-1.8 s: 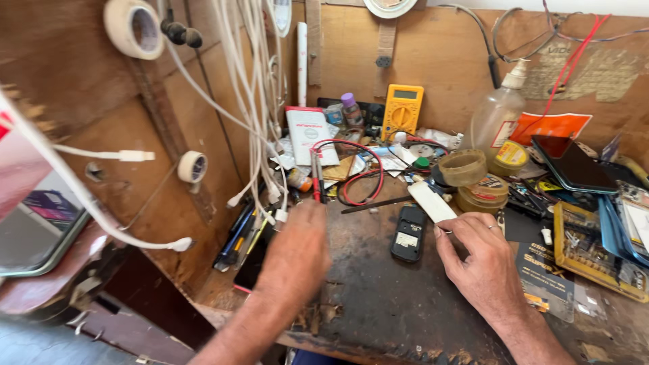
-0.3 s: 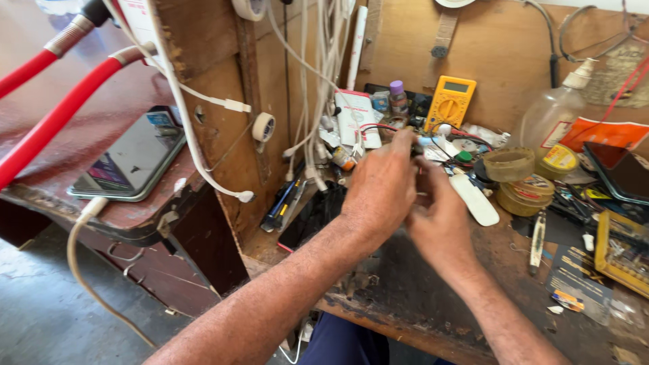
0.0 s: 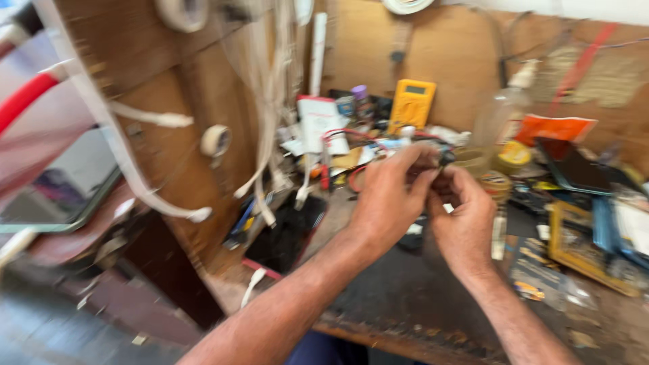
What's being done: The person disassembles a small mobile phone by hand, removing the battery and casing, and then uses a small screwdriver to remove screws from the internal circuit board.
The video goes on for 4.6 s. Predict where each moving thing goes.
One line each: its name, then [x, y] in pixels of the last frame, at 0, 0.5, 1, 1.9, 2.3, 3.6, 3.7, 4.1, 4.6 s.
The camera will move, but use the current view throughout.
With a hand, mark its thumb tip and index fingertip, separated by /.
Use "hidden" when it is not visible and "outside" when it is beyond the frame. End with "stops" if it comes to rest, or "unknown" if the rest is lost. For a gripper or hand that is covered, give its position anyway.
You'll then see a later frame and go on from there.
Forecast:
small black mobile phone: [413, 237] [426, 204] [415, 198] [413, 179] hidden [459, 171] stops
small brass screwdriver: [439, 164] [473, 186] [486, 181] [494, 141] [582, 176] [545, 191] [544, 192] [533, 195] [518, 215]
open amber plastic tub: [469, 160] [469, 160] [469, 160] [467, 154] [535, 171] [526, 186] [525, 186] [521, 186] [507, 169]
round amber tub with labelled lid: [493, 186] [493, 186] [493, 186] [493, 186] [493, 186] [504, 165] [505, 166] [507, 165] [509, 156]
left hand: [432, 170]/[434, 153] [434, 218]/[407, 189] [416, 216]/[401, 190] [421, 197]/[404, 165] [452, 185]/[444, 161] [511, 181]/[504, 151] [510, 182]/[509, 155] [508, 188]/[519, 168] [474, 166]/[467, 147]
right hand: [429, 185]/[430, 175] [463, 192]/[470, 186] [472, 185]/[482, 177] [453, 159]/[489, 132] [526, 170]/[562, 159] [491, 199]/[543, 166] [490, 198]/[541, 166] [497, 197]/[531, 177] [490, 225]/[505, 231]

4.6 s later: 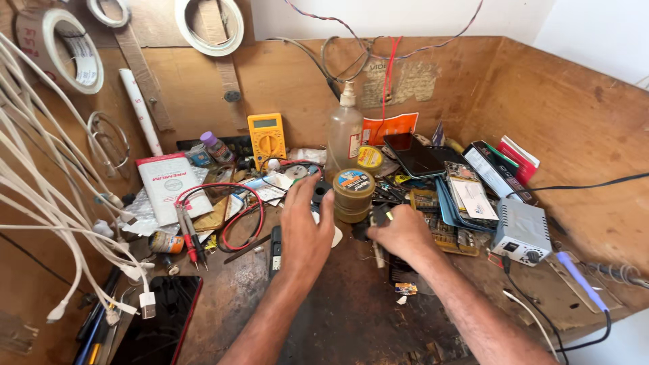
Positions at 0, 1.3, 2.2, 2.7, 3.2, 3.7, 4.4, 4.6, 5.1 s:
small black mobile phone: [275, 253] [272, 253] [261, 258] [273, 263] stops
white phone back cover: [334, 233] [334, 233] [302, 205] [302, 212] stops
small brass screwdriver: [388, 215] [382, 197] [318, 210] [331, 207] [321, 206] [322, 197] [312, 201] [310, 202] [297, 208]
left hand: [328, 194]/[317, 176] [271, 240]/[260, 222] [282, 233]/[270, 220] [282, 233]/[285, 222] [288, 241]/[286, 219] stops
right hand: [370, 233]/[384, 232] [350, 214]/[387, 191] [303, 218]/[319, 208] [326, 192]/[326, 190] [314, 200]/[313, 201] [313, 201]/[317, 190] [304, 210]/[323, 172] [303, 210]/[318, 174] [291, 218]/[298, 183]

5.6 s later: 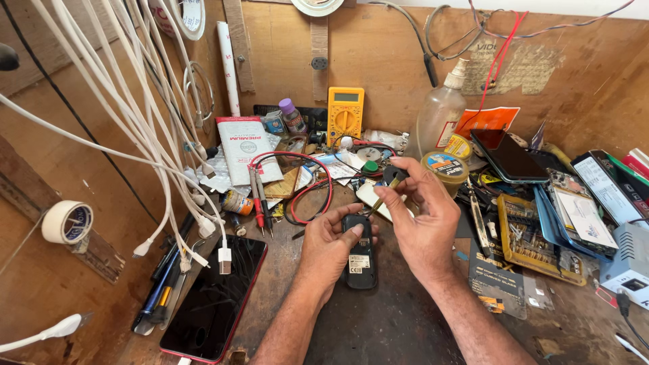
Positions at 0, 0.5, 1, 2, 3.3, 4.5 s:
small black mobile phone: [359, 251] [359, 251] [359, 252] [360, 252] [377, 218] [357, 210]
small brass screwdriver: [385, 194] [388, 190] [385, 189] [391, 185] [422, 188] [406, 208]
left hand: [362, 228]/[362, 205] [361, 229]/[363, 205] [363, 229]/[363, 206] [363, 229]/[364, 206] [363, 224]/[371, 218] [354, 204]/[344, 181]
right hand: [381, 189]/[396, 159] [392, 187]/[400, 154] [377, 191]/[393, 157] [386, 193]/[403, 153] [419, 194]/[435, 167] [387, 209]/[389, 204]

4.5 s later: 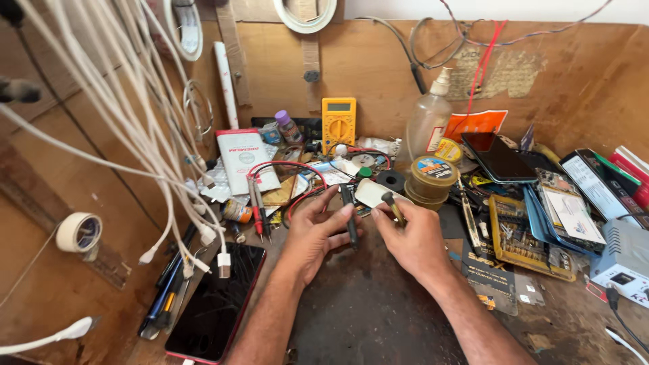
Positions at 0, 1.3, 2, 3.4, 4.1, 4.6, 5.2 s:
small black mobile phone: [350, 215] [349, 220] [355, 217] [369, 228] [365, 218] [357, 217] [357, 216]
small brass screwdriver: [396, 211] [392, 236] [414, 222] [413, 220] [400, 230] [391, 237] [393, 234]
left hand: [346, 209]/[337, 188] [352, 220]/[337, 192] [360, 236]/[355, 196] [347, 245]/[361, 198] [358, 218]/[350, 200] [368, 230]/[343, 195] [364, 232]/[340, 195]
right hand: [378, 213]/[380, 208] [367, 244]/[366, 237] [388, 216]/[382, 200] [385, 222]/[378, 215] [379, 237]/[384, 210] [377, 237]/[382, 199] [377, 239]/[386, 192]

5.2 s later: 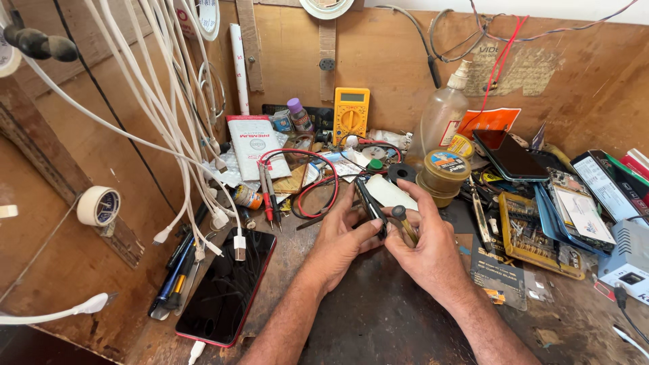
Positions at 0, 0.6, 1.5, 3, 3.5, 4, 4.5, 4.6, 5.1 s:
small black mobile phone: [370, 207] [366, 206] [373, 207] [382, 215] [366, 204] [371, 204] [381, 204] [380, 204] [366, 208]
small brass screwdriver: [407, 226] [402, 230] [398, 196] [403, 184] [442, 208] [438, 219] [447, 217] [446, 218] [410, 241]
left hand: [377, 223]/[351, 185] [383, 212]/[349, 178] [384, 223]/[363, 175] [392, 234]/[377, 183] [369, 209]/[347, 178] [369, 206]/[345, 183] [376, 208]/[356, 185] [372, 200]/[358, 185] [376, 202]/[357, 176]
right hand: [389, 230]/[401, 184] [387, 229]/[396, 182] [378, 201]/[373, 177] [388, 191]/[383, 186] [417, 199]/[409, 204] [409, 216]/[403, 207] [417, 212]/[411, 195] [417, 214]/[415, 196] [397, 231]/[396, 199]

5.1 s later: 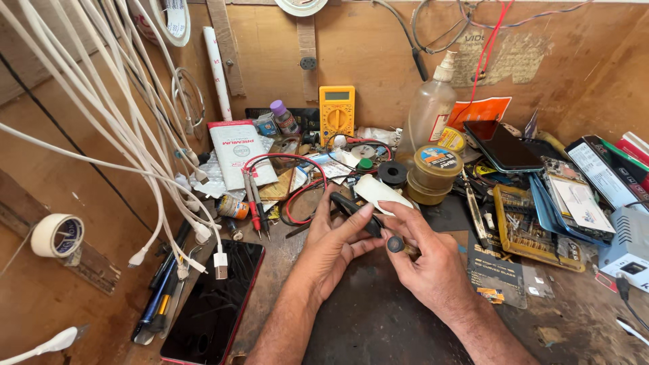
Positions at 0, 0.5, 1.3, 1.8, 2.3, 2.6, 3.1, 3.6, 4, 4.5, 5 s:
small black mobile phone: [356, 214] [354, 211] [365, 213] [367, 214] [376, 220] [365, 211] [367, 211] [387, 207] [402, 205] [405, 205] [395, 204]
black phone inner casing: hidden hidden hidden hidden hidden hidden hidden [361, 210] [343, 206] [316, 207] [309, 204]
small brass screwdriver: [405, 247] [408, 241] [403, 210] [392, 202] [397, 187] [414, 213] [410, 225] [429, 244] [440, 242] [442, 243] [436, 246]
left hand: [365, 209]/[346, 180] [366, 222]/[330, 176] [382, 246]/[348, 176] [380, 246]/[353, 178] [384, 237]/[364, 187] [372, 223]/[348, 177] [371, 217]/[349, 175] [363, 209]/[348, 176] [340, 207]/[340, 186] [326, 218]/[294, 173] [357, 211]/[353, 186]
right hand: [390, 237]/[387, 203] [393, 233]/[389, 201] [377, 221]/[373, 198] [373, 214]/[362, 183] [374, 197]/[372, 189] [386, 212]/[387, 204] [388, 224]/[381, 204] [416, 212]/[399, 210] [432, 207]/[409, 212] [436, 207]/[413, 212] [427, 208]/[404, 213]

